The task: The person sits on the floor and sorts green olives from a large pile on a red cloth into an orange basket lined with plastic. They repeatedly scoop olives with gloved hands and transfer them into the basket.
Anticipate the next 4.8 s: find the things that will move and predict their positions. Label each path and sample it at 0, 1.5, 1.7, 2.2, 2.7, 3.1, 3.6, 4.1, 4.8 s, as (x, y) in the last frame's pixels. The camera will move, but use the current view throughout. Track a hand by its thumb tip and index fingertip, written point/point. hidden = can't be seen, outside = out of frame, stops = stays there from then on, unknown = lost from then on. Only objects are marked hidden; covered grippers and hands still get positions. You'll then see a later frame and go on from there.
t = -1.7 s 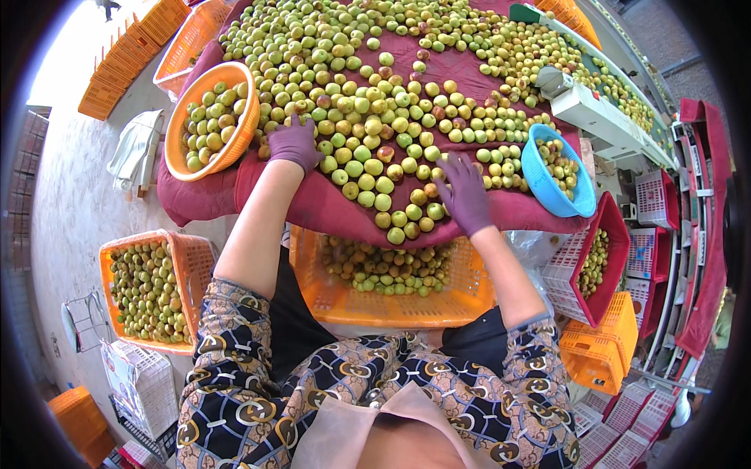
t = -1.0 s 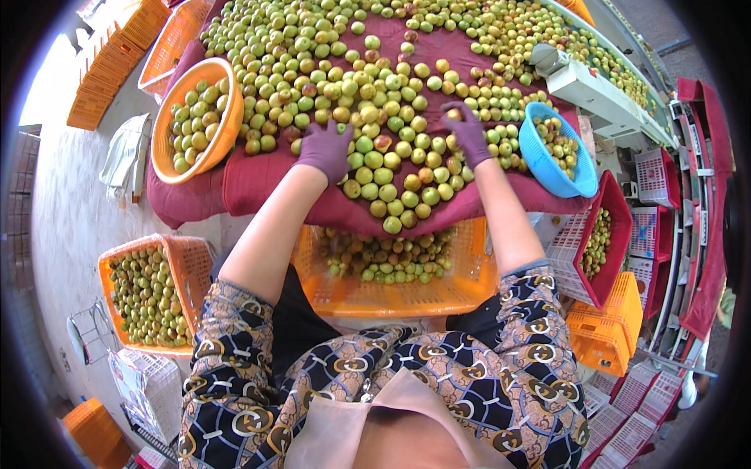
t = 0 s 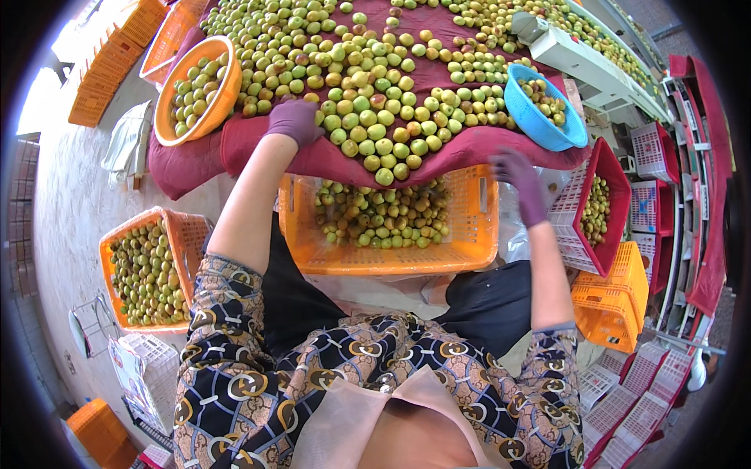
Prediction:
large orange plastic-lined crate: (390, 223) (385, 241) (382, 238) (387, 200) (403, 193) (398, 198) (389, 222) stops
pair of yellow-green olives: hidden (466, 165) (449, 163) (432, 201) (542, 234) (619, 232) hidden hidden hidden
batch of green olives: hidden hidden hidden hidden hidden (398, 136) (398, 136) (392, 161) hidden
left hand: (325, 130)/(316, 113) (382, 326)/(385, 321) (383, 319)/(385, 314) (400, 292)/(406, 288) (404, 285)/(411, 278) (405, 272)/(413, 259) (320, 124)/(308, 94) (367, 170)/(385, 121) (293, 102)/(286, 77)
right hand: (511, 168)/(506, 154) (461, 143)/(451, 147) (443, 147)/(435, 152) (440, 177)/(423, 182) (565, 220)/(543, 208) (615, 210)/(610, 208) (485, 125)/(489, 106) (412, 166)/(415, 125) (378, 106)/(379, 98)

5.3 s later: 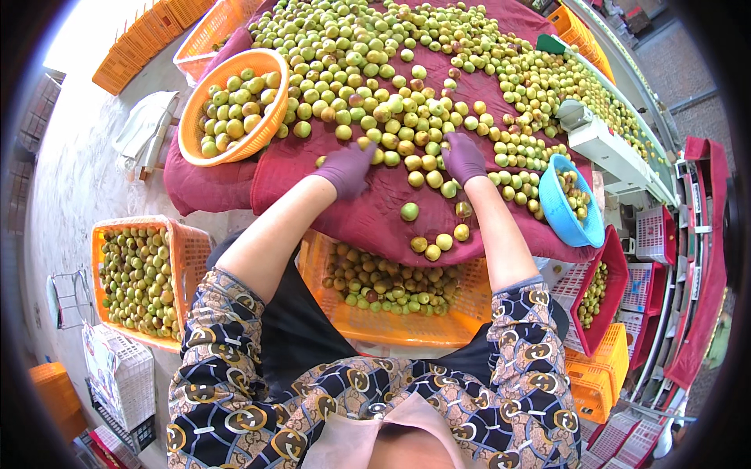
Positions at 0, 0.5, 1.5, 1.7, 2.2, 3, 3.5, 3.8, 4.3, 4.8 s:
batch of green olives: hidden hidden hidden hidden (419, 215) (427, 215) (419, 249) (414, 263) hidden hidden
left hand: (360, 185)/(371, 149) (352, 178)/(363, 164) (365, 193)/(373, 163) (367, 189)/(369, 165) (364, 188)/(368, 158) (388, 219)/(393, 168) (413, 261)/(413, 238) (410, 274)/(409, 261) (369, 119)/(368, 97) (361, 132)/(367, 120)
right hand: (439, 149)/(442, 140) (419, 146)/(414, 142) (544, 161)/(528, 143) (400, 142)/(402, 129) (466, 174)/(460, 172) (472, 190)/(484, 166) (420, 257)/(424, 235) (422, 261)/(423, 252) (415, 152)/(413, 145) (446, 92)/(445, 91)

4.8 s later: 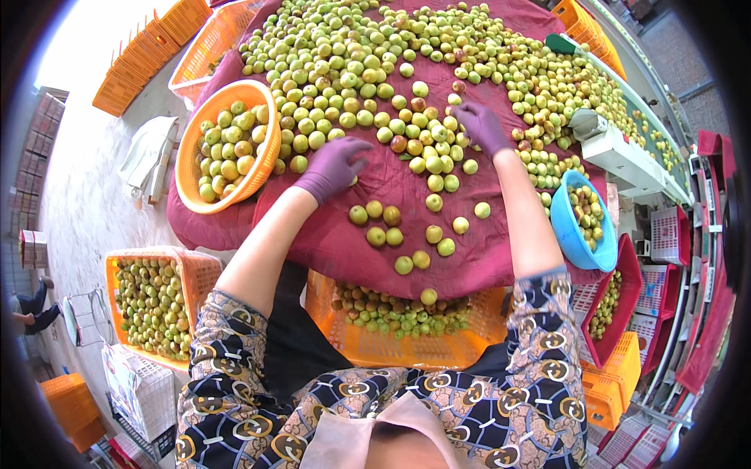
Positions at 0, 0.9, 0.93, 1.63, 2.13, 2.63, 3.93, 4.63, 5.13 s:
handful of yellow-brown olives: hidden (495, 213) (493, 214) (584, 213) hidden hidden hidden hidden hidden
large heap of green olives: hidden hidden hidden hidden hidden hidden (472, 73) (422, 164) (420, 169)
left hand: (365, 162)/(371, 148) (443, 149)/(436, 149) (450, 153)/(445, 152) (474, 197)/(475, 176) (411, 191)/(402, 155) (416, 190)/(408, 155) (447, 40)/(442, 31) (392, 134)/(407, 119) (386, 113)/(395, 85)
right hand: (454, 112)/(454, 109) (508, 186)/(493, 184) (509, 188)/(493, 184) (587, 213)/(572, 189) (489, 164)/(489, 160) (636, 278)/(630, 263) (524, 55)/(510, 60) (481, 92)/(473, 91) (499, 70)/(500, 64)

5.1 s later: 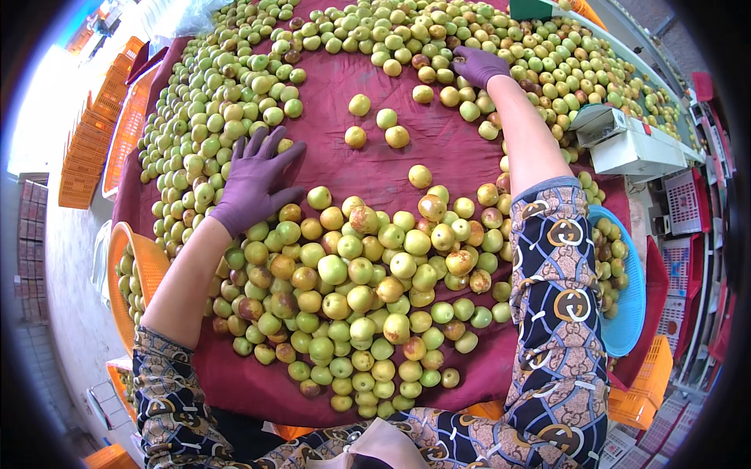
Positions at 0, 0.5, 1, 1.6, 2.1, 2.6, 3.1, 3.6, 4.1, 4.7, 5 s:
handful of yellow-brown olives: hidden hidden hidden hidden hidden hidden hidden hidden (416, 200) (432, 189) (609, 300)
left hand: (297, 190)/(298, 144) (298, 183)/(300, 142) (303, 192)/(306, 166) (252, 303)/(241, 271) (290, 315)/(267, 265) (298, 320)/(294, 282) (300, 318)/(299, 277) (293, 326)/(291, 283) (294, 332)/(296, 297) (291, 326)/(289, 289) (279, 323)/(280, 292)
right hand: (454, 64)/(454, 55) (397, 87)/(393, 82) (440, 174)/(437, 173) (672, 290)/(663, 271) (475, 172)/(496, 148) (377, 330)/(364, 286) (426, 233)/(429, 194) (367, 217)/(369, 187) (400, 219)/(410, 198) (424, 169)/(420, 168) (627, 283)/(617, 274)

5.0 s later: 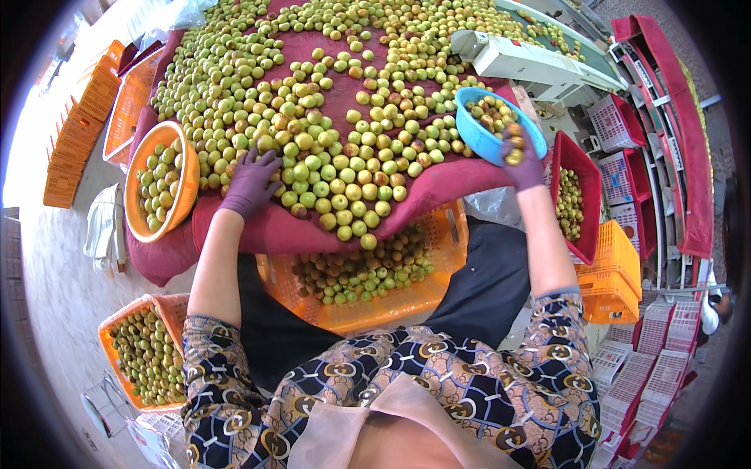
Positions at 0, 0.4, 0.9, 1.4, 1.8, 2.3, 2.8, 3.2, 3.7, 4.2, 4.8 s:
handful of yellow-brown olives: (513, 144) (612, 202) (544, 138) hidden hidden hidden hidden hidden hidden hidden hidden
handful of yellow-green olives: hidden hidden hidden hidden hidden hidden hidden (311, 180) (366, 193) (503, 125) (513, 128)
left hand: (275, 185)/(277, 160) (270, 188)/(272, 163) (301, 206)/(305, 183) (305, 194)/(302, 179) (282, 181)/(276, 170) (322, 212)/(321, 200) (336, 220)/(336, 218) (309, 171)/(314, 165) (337, 168)/(347, 147) (247, 158)/(257, 148) (258, 156)/(268, 150)
right hand: (520, 128)/(511, 126) (621, 195)/(616, 193) (543, 114)/(539, 118) (418, 155)/(410, 147) (566, 135)/(554, 131) (375, 240)/(366, 224) (357, 199)/(339, 187) (347, 191)/(339, 181) (357, 192)/(352, 176) (517, 113)/(497, 98) (525, 119)/(513, 110)

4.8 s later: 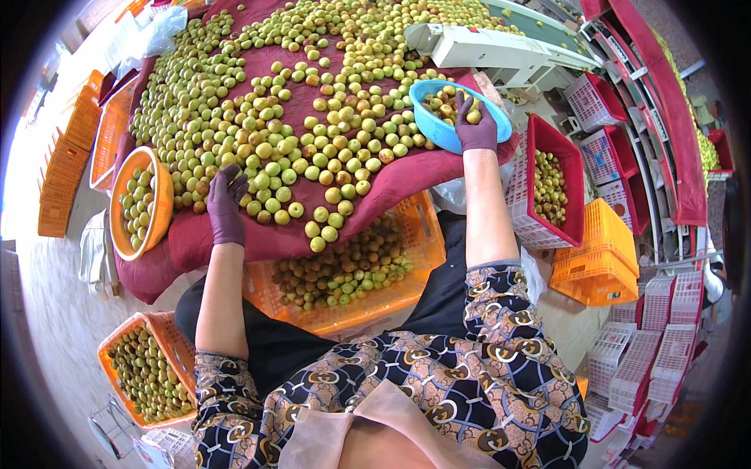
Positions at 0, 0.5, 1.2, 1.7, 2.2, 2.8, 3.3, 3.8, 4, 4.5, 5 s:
handful of yellow-green olives: (472, 111) (601, 175) hidden hidden hidden hidden hidden hidden hidden hidden hidden
small handful of brownish olives: hidden hidden hidden hidden hidden hidden hidden hidden hidden (199, 190) (318, 191)
left hand: (219, 172)/(230, 165) (225, 177)/(226, 172) (290, 226)/(285, 219) (296, 231)/(296, 221) (245, 194)/(245, 181) (268, 199)/(268, 189) (230, 185)/(225, 183) (247, 203)/(246, 195) (236, 203)/(238, 198) (207, 187)/(202, 181) (326, 182)/(312, 161)
right hand: (482, 100)/(470, 93) (587, 160)/(585, 162) (333, 192)/(326, 190) (319, 168)/(317, 166) (489, 92)/(469, 90) (329, 208)/(317, 178) (353, 104)/(357, 96) (252, 139)/(247, 133) (251, 145)/(248, 142) (244, 178)/(240, 174) (335, 171)/(303, 167)

